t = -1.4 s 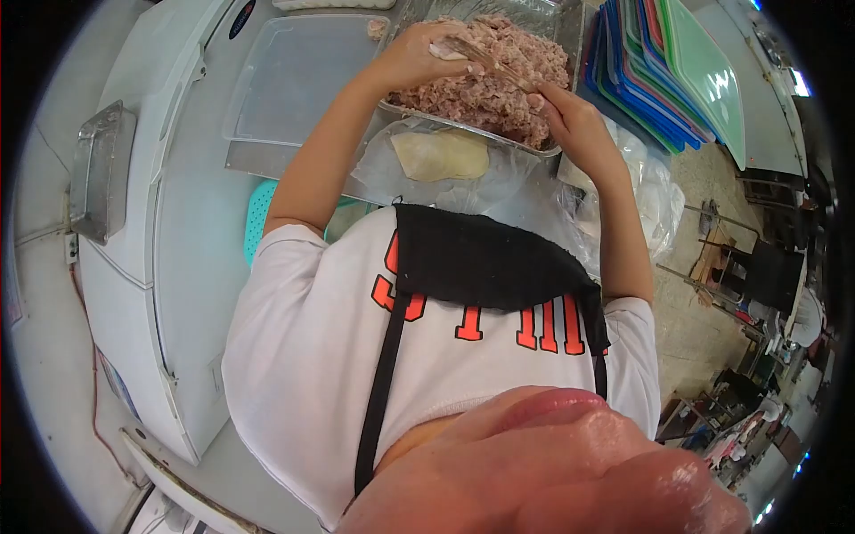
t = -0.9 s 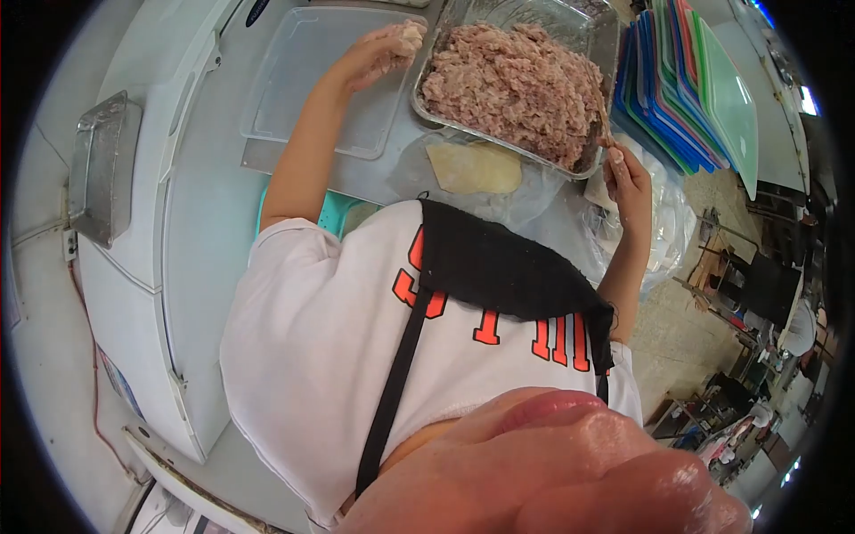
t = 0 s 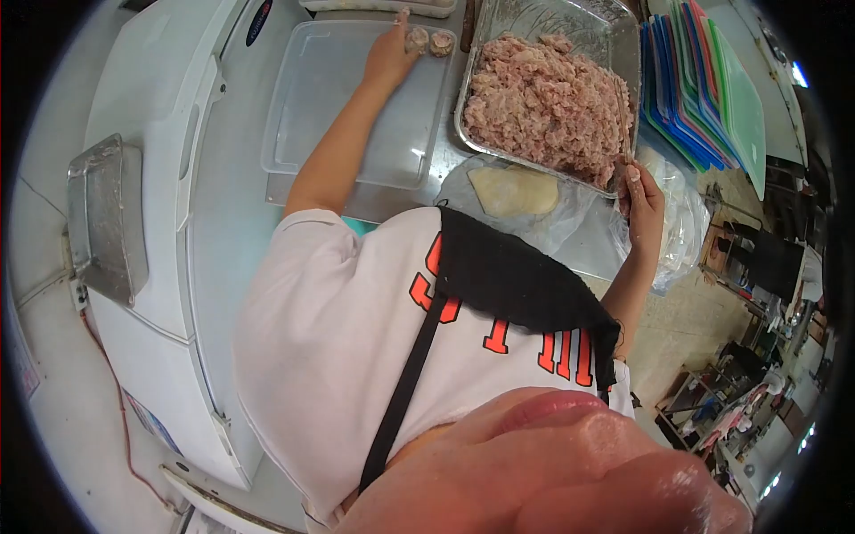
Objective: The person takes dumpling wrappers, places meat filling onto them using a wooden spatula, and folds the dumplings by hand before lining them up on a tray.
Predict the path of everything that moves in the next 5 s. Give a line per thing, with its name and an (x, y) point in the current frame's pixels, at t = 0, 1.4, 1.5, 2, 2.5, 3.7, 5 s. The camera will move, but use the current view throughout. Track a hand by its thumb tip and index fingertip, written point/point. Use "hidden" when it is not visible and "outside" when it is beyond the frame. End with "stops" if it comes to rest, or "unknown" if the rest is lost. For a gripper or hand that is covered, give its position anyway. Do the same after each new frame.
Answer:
wooden spatula: (628, 150) (622, 171) (617, 166) (640, 188) (610, 178) (622, 200) (595, 152)
meat dumpling in wrapper: hidden hidden hidden (517, 196) (522, 202) (523, 102) (546, 127)
left hand: (418, 51)/(404, 10) (418, 154)/(416, 138) (413, 160)/(410, 143) (507, 205)/(514, 187) (516, 207)/(524, 188) (527, 112)/(523, 88) (527, 81)/(569, 87)
right hand: (630, 167)/(620, 159) (644, 187)/(641, 174) (651, 192)/(650, 184) (658, 197)/(660, 197) (623, 179)/(630, 182) (633, 205)/(641, 208) (623, 174)/(620, 160)

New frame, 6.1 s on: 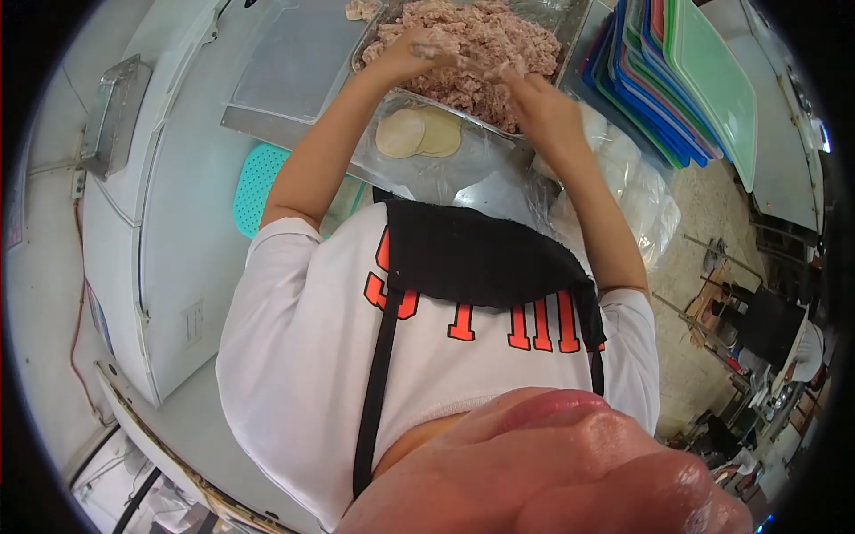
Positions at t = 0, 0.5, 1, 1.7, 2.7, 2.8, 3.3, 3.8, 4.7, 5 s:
wooden spatula: (470, 64) (483, 73) (514, 76) (506, 71) (397, 39) (387, 37) (390, 46) (423, 60) (449, 63) (463, 54)
meat dumpling in wrapper: (430, 49) (444, 53) (419, 43) (320, 19) (339, 7) stops
meat dumpling in wrapper: hidden hidden hidden hidden hidden hidden (382, 129) (366, 107) (391, 35) (402, 35)
left hand: (456, 60)/(457, 45) (462, 74)/(471, 41) (431, 63)/(433, 21) (327, 30)/(319, 10) (346, 29)/(347, 15) (369, 82)/(379, 66) (381, 130)/(387, 121) (368, 106)/(375, 95) (361, 8)/(413, 10) outside/(428, 0)
right hand: (512, 93)/(508, 75) (516, 104)/(508, 94) (547, 103)/(545, 96) (513, 91)/(513, 90) (430, 47)/(446, 49) (420, 39)/(431, 39) (425, 43)/(437, 45) (438, 59)/(457, 63) (473, 81)/(482, 71) (503, 87)/(507, 73)

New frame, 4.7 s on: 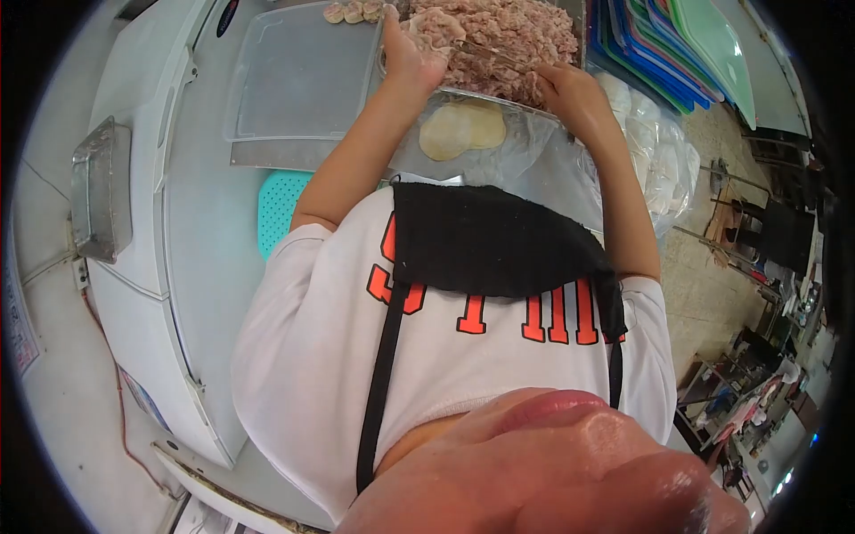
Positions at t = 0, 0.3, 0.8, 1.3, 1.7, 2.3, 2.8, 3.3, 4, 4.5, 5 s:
wooden spatula: (500, 56) (523, 48) (573, 52) (529, 54) (572, 68) (553, 49) (526, 54) (510, 53) (490, 61) (486, 56) (471, 74)
meat dumpling in wrapper: (432, 32) (457, 32) (508, 33) (481, 44) (510, 49) (478, 34) (315, 33) (318, 13) stops
meat dumpling in wrapper: hidden hidden hidden hidden hidden hidden hidden hidden hidden (444, 133) (422, 108)
left hand: (387, 6)/(440, 4) outside (520, 49)/(512, 2) (516, 59)/(496, 36) (532, 75)/(531, 29) (497, 61)/(485, 15) (325, 44)/(314, 22) (321, 17)/outside (382, 59)/(384, 43) (439, 136)/(442, 119) (412, 107)/(414, 94)
right hand: (531, 73)/(533, 61) (568, 79)/(565, 63) (611, 79)/(592, 77) (580, 78)/(574, 63) (607, 90)/(593, 80) (589, 79)/(583, 60) (529, 72)/(525, 67) (522, 71)/(515, 74) (494, 65)/(509, 66) (485, 51)/(494, 51) (477, 71)/(487, 79)

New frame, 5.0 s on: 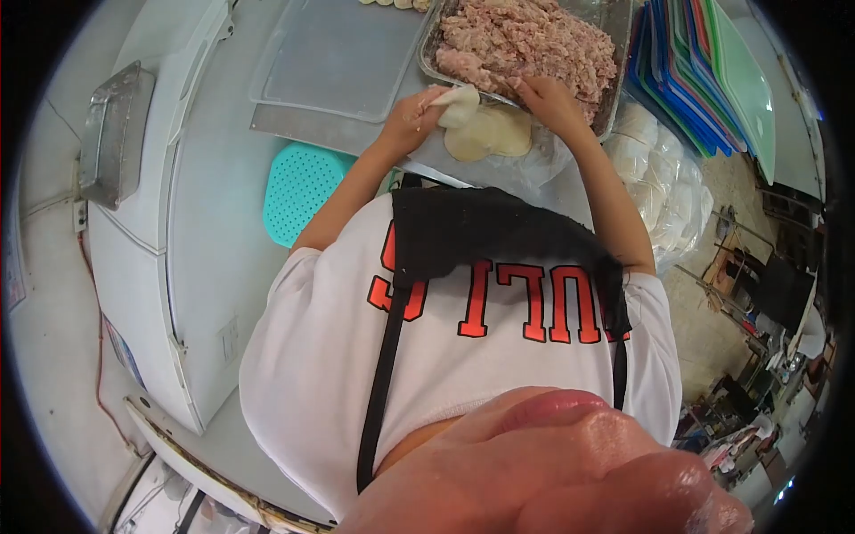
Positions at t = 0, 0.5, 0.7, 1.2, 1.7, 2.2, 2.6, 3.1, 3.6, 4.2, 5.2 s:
wooden spatula: (510, 81) (533, 54) (551, 65) (574, 68) (596, 91) (575, 80) (582, 87) (561, 41) (556, 51) (537, 38) (535, 105)
meat dumpling in wrapper: (457, 105) (492, 20) (482, 30) (512, 24) (549, 55) (521, 49) (545, 58) (495, 25) (350, 5) outside outside
left hand: (448, 102)/(451, 90) outside outside/(490, 6) outside (574, 82)/(577, 56) (536, 75)/(530, 52) (565, 92)/(562, 48) (508, 55)/(505, 5) (358, 19)/outside outside (470, 134)/(477, 117)
right hand: (517, 79)/(524, 88) (547, 69)/(553, 75) (573, 92)/(580, 95) (604, 88)/(598, 80) (616, 115)/(602, 110) (603, 106)/(600, 93) (615, 121)/(606, 106) (603, 83)/(599, 68) (558, 75)/(554, 74) (544, 73)/(546, 67) (553, 100)/(560, 102)

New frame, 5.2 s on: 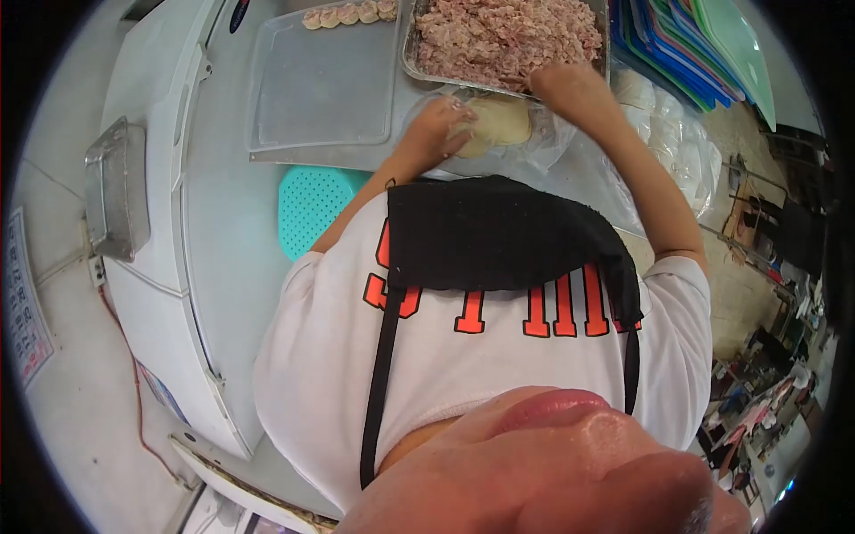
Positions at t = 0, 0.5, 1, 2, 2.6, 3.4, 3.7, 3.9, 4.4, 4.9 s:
wooden spatula: (526, 89) (519, 64) (512, 71) (508, 36) (589, 30) (559, 46) (588, 55) (579, 50) (595, 37) (564, 35)
meat dumpling in wrapper: (468, 136) (475, 134) (432, 120) (448, 21) (534, 37) (525, 31) (556, 37) (544, 38) (544, 31) (544, 28)
left hand: (467, 130)/(470, 112) (469, 140)/(468, 125) (423, 126)/(431, 118) outside (507, 1)/outside (543, 57)/(521, 29) (558, 59)/(556, 20) (552, 55)/(542, 31) (555, 52)/(539, 11) (555, 51)/(533, 32)
right hand: (543, 82)/(551, 82) (531, 67)/(537, 66) (515, 74)/(525, 75) (555, 73)/(553, 55) (619, 60)/(600, 59) (594, 63)/(587, 50) (626, 80)/(610, 68) (617, 77)/(607, 59) (635, 72)/(622, 60) (607, 70)/(601, 52)

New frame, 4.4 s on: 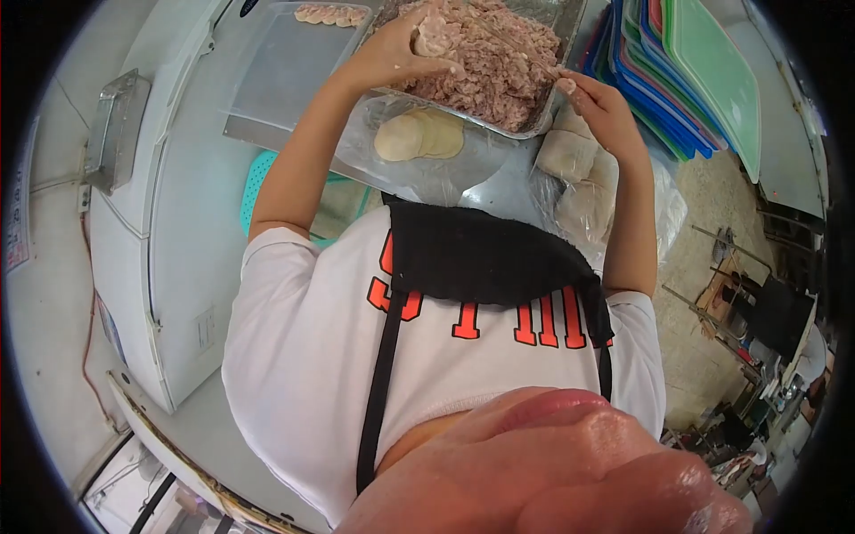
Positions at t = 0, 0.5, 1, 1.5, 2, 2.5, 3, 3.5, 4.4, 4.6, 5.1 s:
wooden spatula: (518, 49) (485, 48) (484, 60) (427, 32) (463, 35) (302, 68) (309, 74) (343, 23) (457, 92) (473, 92) (475, 100)
clear plastic tray: (291, 67) (291, 67) (291, 67) (291, 67) (291, 67) (288, 71) (295, 78) (291, 85) stops
meat dumpling in wrapper: (432, 37) (450, 37) (445, 46) (396, 27) (284, 23) (292, 11) (294, 17) (291, 24) stops
left hand: (456, 60)/(452, 22) (467, 62)/(459, 46) (462, 75)/(465, 33) (410, 48)/(411, 9) (289, 34)/(285, 18) (294, 17)/outside (297, 26)/outside (322, 44)/(327, 14) (404, 93)/(408, 72) (402, 115)/(400, 79) (392, 150)/(396, 130)
right hand: (558, 86)/(552, 75) (529, 85)/(527, 67) (535, 93)/(530, 77) (497, 69)/(500, 49) (477, 69)/(479, 70) (308, 94)/(323, 86) (323, 106)/(331, 91) (369, 59)/(377, 47) (484, 93)/(490, 92) (492, 96)/(503, 97) (482, 107)/(494, 110)

